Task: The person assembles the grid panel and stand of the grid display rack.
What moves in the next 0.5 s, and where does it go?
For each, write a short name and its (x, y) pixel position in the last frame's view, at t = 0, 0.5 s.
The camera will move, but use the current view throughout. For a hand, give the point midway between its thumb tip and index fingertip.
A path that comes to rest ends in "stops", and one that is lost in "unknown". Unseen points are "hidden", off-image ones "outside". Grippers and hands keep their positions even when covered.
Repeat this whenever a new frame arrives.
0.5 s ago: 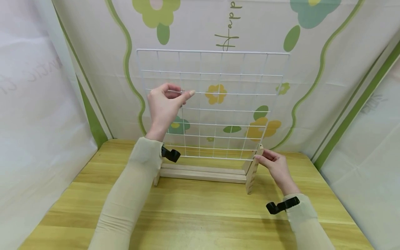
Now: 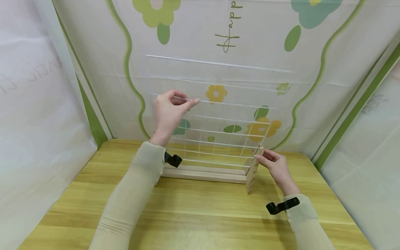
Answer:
left hand: (191, 98) (191, 106)

